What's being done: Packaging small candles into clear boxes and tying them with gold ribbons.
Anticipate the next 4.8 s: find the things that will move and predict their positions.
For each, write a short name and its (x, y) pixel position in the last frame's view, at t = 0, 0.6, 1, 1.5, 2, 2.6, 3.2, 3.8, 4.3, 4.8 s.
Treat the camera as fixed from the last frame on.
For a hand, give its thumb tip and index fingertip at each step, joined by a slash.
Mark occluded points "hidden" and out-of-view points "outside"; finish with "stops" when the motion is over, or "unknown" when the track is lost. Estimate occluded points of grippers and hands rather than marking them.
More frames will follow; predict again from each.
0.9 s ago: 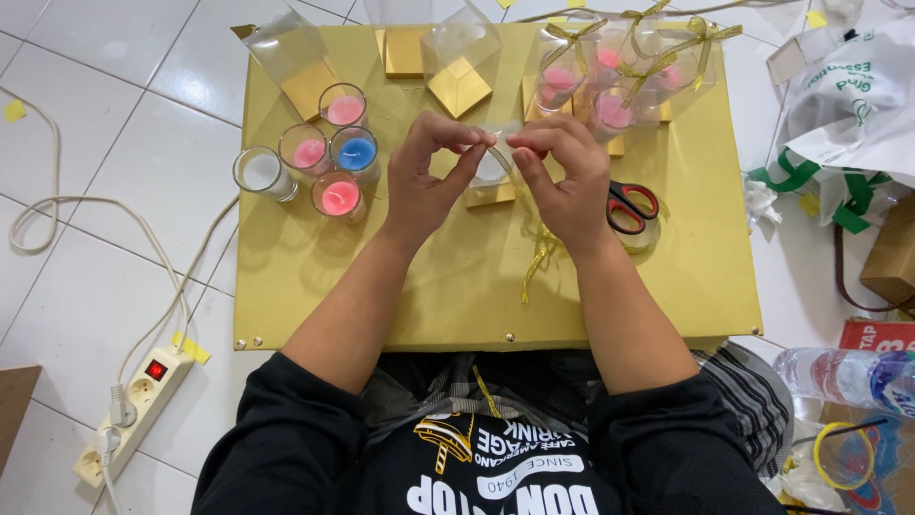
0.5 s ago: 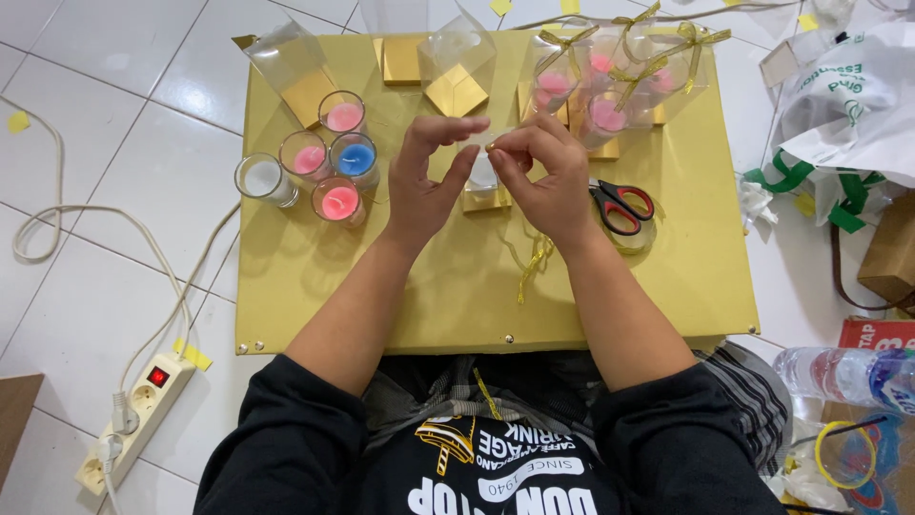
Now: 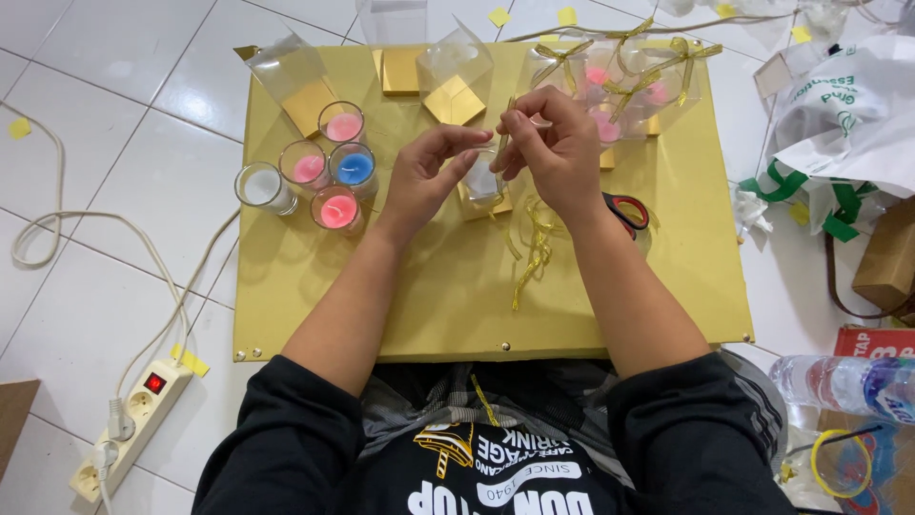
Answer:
gold ribbon: (503, 143) (500, 176) (498, 179) (510, 183) (517, 181) (518, 170) stops
clear box with white candle: (483, 183) (487, 183) (487, 185) (496, 190) (503, 188) stops
left hand: (474, 158)/(479, 137) (479, 159)/(487, 142) (466, 155)/(480, 151) (475, 157)/(490, 152) (488, 148)/(503, 145) (489, 143)/(493, 130) (506, 129)/(498, 135) (514, 139)/(503, 145) stops
right hand: (508, 120)/(514, 122) (541, 134)/(533, 136) (530, 140)/(528, 149) (550, 141)/(546, 155) (561, 142)/(556, 154) (532, 135)/(549, 125) (533, 130)/(541, 126) (522, 145)/(531, 152) (524, 146)/(532, 154) (521, 143)/(524, 149)

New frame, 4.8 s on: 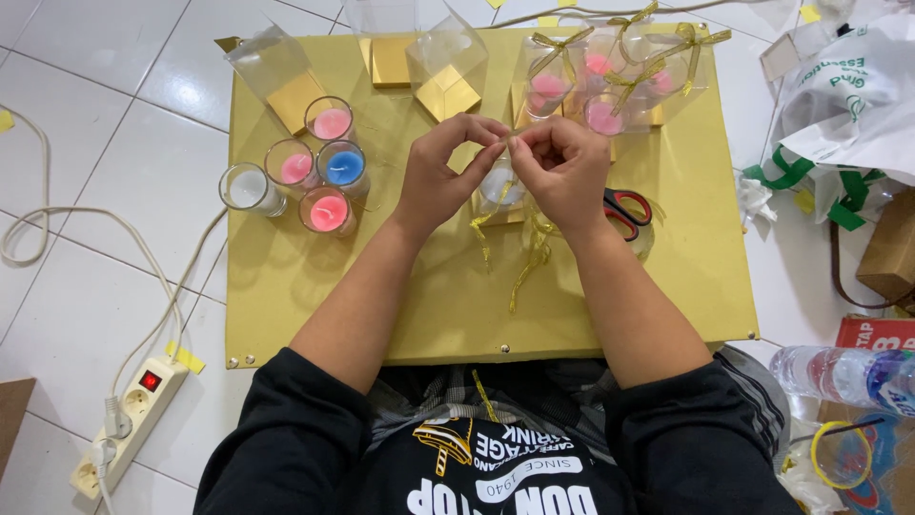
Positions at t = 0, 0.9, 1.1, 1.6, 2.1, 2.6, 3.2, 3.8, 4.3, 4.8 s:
gold ribbon: (509, 169) (506, 171) (506, 171) (504, 160) (509, 164) (514, 162) (524, 177) (532, 166) (519, 156) (541, 127)
left hand: (501, 145)/(496, 147) (477, 132)/(503, 141) (476, 134)/(501, 137) (472, 147)/(495, 123) (496, 188)/(526, 122) (491, 214)/(524, 192) (515, 207)/(516, 200) (521, 183)/(517, 177) (508, 171)/(503, 159) (532, 160)/(528, 149)
right hand: (512, 142)/(515, 148) (508, 144)/(510, 146) (507, 145)/(509, 144) (526, 125)/(528, 111) (520, 136)/(522, 129) (547, 120)/(552, 114) (575, 117)/(576, 108) (565, 108)/(569, 100) (522, 121)/(526, 118) (556, 135)/(556, 127)

